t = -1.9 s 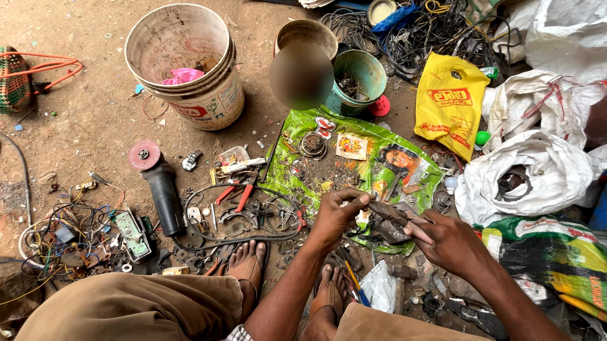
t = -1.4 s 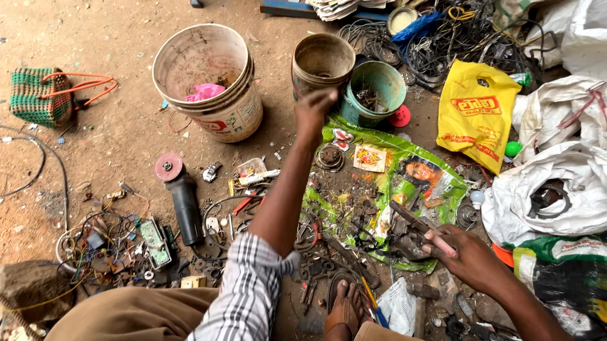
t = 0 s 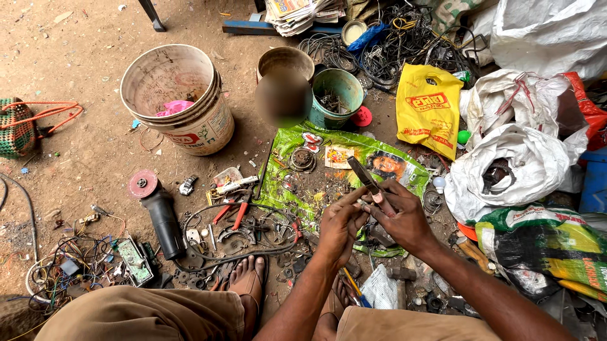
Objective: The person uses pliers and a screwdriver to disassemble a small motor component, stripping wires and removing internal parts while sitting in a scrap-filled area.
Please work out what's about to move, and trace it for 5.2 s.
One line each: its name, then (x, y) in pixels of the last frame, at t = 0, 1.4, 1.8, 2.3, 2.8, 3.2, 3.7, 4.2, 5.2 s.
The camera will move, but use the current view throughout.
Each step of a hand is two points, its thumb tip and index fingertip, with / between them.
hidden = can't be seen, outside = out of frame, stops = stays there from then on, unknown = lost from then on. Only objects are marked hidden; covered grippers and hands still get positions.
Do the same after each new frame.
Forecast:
pink-handled pliers: (372, 188) (377, 218) (379, 218) (379, 229) (380, 225) (379, 228) (382, 240) (375, 234) (387, 214)
small motor component with white tip: (363, 203) (334, 194) (338, 195) (340, 204) (346, 197) (347, 197) (354, 205) (342, 205) (352, 206)
left hand: (355, 204)/(365, 187) (330, 195)/(338, 187) (337, 198)/(343, 189) (340, 210)/(342, 201) (352, 206)/(356, 190) (361, 209)/(355, 184) (358, 206)/(367, 189) (339, 206)/(343, 212) (341, 196)/(342, 219)
right hand: (368, 209)/(366, 197) (381, 240)/(376, 232) (384, 239)/(382, 227) (381, 251)/(385, 244) (380, 243)/(375, 241) (378, 243)/(374, 248) (391, 255)/(393, 271) (378, 253)/(368, 256) (410, 236)/(403, 214)

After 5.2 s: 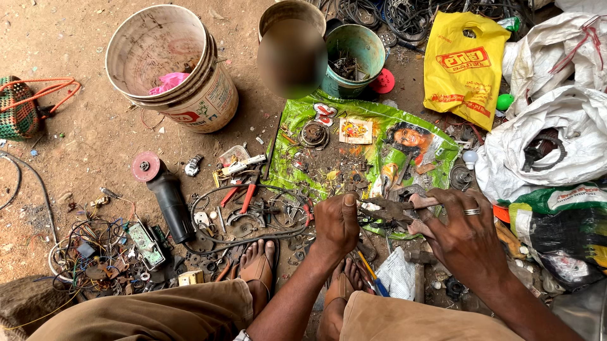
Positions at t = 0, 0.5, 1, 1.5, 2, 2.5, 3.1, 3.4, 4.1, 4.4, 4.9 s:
pink-handled pliers: (403, 209) (406, 212) (405, 218) (404, 220) (400, 219) (400, 220) (402, 223) (401, 224) (392, 222) (396, 223) (404, 232)
small motor component with white tip: (361, 205) (365, 203) (361, 208) (364, 207) (360, 209) (359, 212) (362, 214) (366, 213) (355, 211) (359, 217) (373, 228)
left hand: (348, 197)/(350, 217) (355, 192)/(351, 217) (356, 189)/(348, 216) (358, 190)/(354, 216) (353, 197)/(351, 215) (353, 208)/(348, 197) (357, 203)/(359, 202) (360, 207)/(361, 208) (346, 203)/(348, 218) (357, 205)/(351, 223) (375, 214)/(363, 236)
right hand: (430, 235)/(423, 211) (437, 233)/(436, 220) (435, 236)/(434, 221) (417, 239)/(410, 214) (416, 241)/(421, 223) (423, 241)/(422, 221) (417, 244)/(415, 226) (416, 246)/(414, 230) (400, 237)/(400, 217) (406, 235)/(408, 222) (416, 243)/(412, 226)

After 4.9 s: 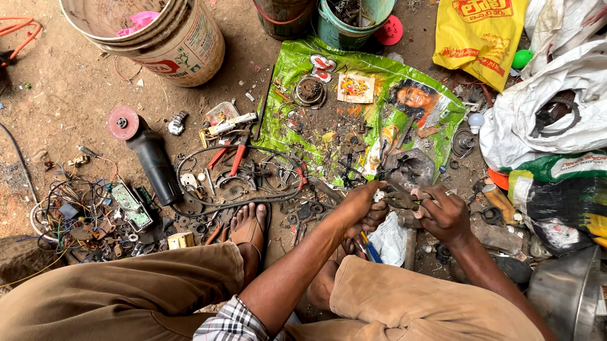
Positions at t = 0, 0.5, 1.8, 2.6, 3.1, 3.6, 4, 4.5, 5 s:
pink-handled pliers: (410, 200) (400, 213) (397, 204) (376, 219) (383, 216) (376, 219) (385, 205) (377, 196) (385, 193)
small motor component with white tip: (379, 195) (374, 185) (363, 190) (354, 185) (360, 190) (358, 184) (358, 181) (345, 169) outside
left hand: (382, 181)/(369, 204) (368, 173)/(366, 192) (358, 174)/(354, 201) (347, 174)/(348, 188) (361, 180)/(358, 192) (356, 174)/(359, 182) (354, 172)/(360, 180) (352, 170)/(352, 165) outside
right hand: (421, 211)/(419, 194) (393, 227)/(394, 220) (405, 224)/(402, 204) (376, 229)/(377, 239) (378, 231)/(375, 226) (378, 234)/(370, 233) (380, 218)/(375, 216) (373, 212)/(376, 208) (381, 203)/(375, 205)

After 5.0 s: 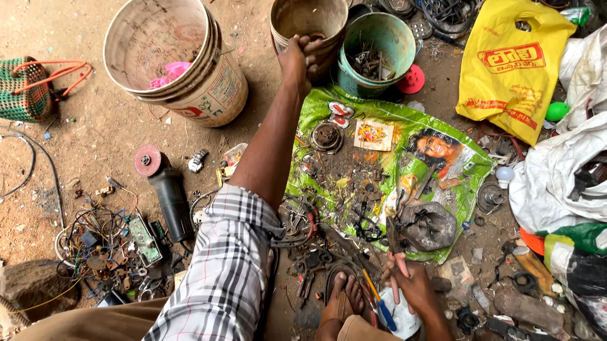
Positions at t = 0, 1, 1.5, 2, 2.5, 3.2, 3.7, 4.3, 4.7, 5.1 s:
pink-handled pliers: (396, 251) (391, 268) (381, 279) (395, 313) (399, 328) (391, 324) stops
hexagonal metal block: (429, 226) (429, 226) (429, 226) (429, 226) (429, 226) (429, 226) (415, 225) (441, 233) stops
tangled black scrap strip: (368, 227) (368, 227) (368, 227) (368, 227) (368, 227) (368, 227) (368, 227) (368, 227) (368, 227) (413, 268)
left hand: (296, 33)/(309, 35) (392, 39)/(394, 26) (347, 91)/(351, 89) unknown
right hand: (390, 262)/(384, 261) (386, 272)/(379, 283) (380, 285)/(376, 287) (385, 322)/(384, 326) (397, 323)/(403, 326) (391, 220)/(394, 215) (402, 251)/(421, 204) (432, 261)/(446, 213) (404, 250)/(404, 222) (423, 273)/(418, 267)

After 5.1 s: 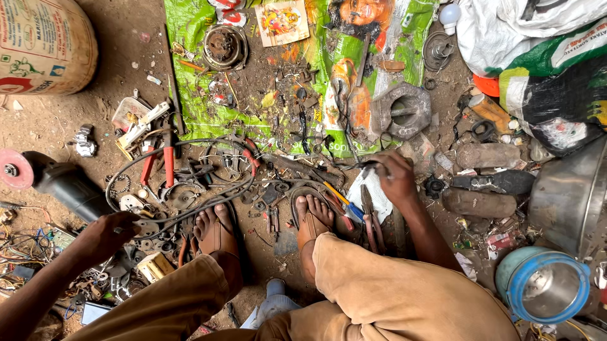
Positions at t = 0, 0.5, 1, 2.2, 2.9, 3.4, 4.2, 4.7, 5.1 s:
thin pale wire piece: hidden hidden hidden hidden (263, 218) (243, 241) (247, 245) (251, 245) (253, 239)
left hand: (138, 229)/(139, 223) (137, 228)/(140, 224) (135, 231)/(139, 227) (131, 236)/(134, 225) (228, 256)/(245, 225) (214, 276)/(235, 267) (221, 246)/(239, 241) (227, 245)/(242, 239) (233, 240)/(241, 228)
right hand: (379, 164)/(373, 159) (432, 145)/(437, 129) (409, 96)/(417, 88) (375, 99)/(372, 92) (296, 199)/(295, 190) (270, 240)/(262, 227) (268, 254)/(264, 252) (271, 254)/(266, 250) (274, 248)/(270, 244)

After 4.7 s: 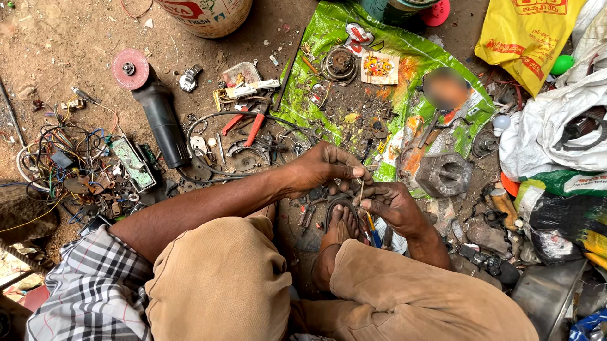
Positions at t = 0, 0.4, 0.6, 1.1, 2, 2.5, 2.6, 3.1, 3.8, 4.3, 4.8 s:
thin pale wire piece: (361, 188) (359, 187) (308, 162) hidden hidden hidden hidden hidden hidden hidden hidden
left hand: (361, 172)/(364, 177) (353, 177)/(359, 173) (301, 158)/(299, 148) (64, 158)/(48, 148) (256, 73)/(255, 57) (277, 158)/(278, 150) (273, 158)/(274, 152) (271, 162)/(271, 155) stops
right hand: (365, 205)/(358, 203) (369, 202)/(362, 201) (358, 199)/(353, 194) (376, 190)/(371, 186) (401, 173)/(400, 168) (387, 173)/(390, 166) (383, 178)/(386, 174) (386, 173)/(393, 169) (361, 165)/(357, 158) (399, 173)/(400, 168) (409, 163)/(426, 148)

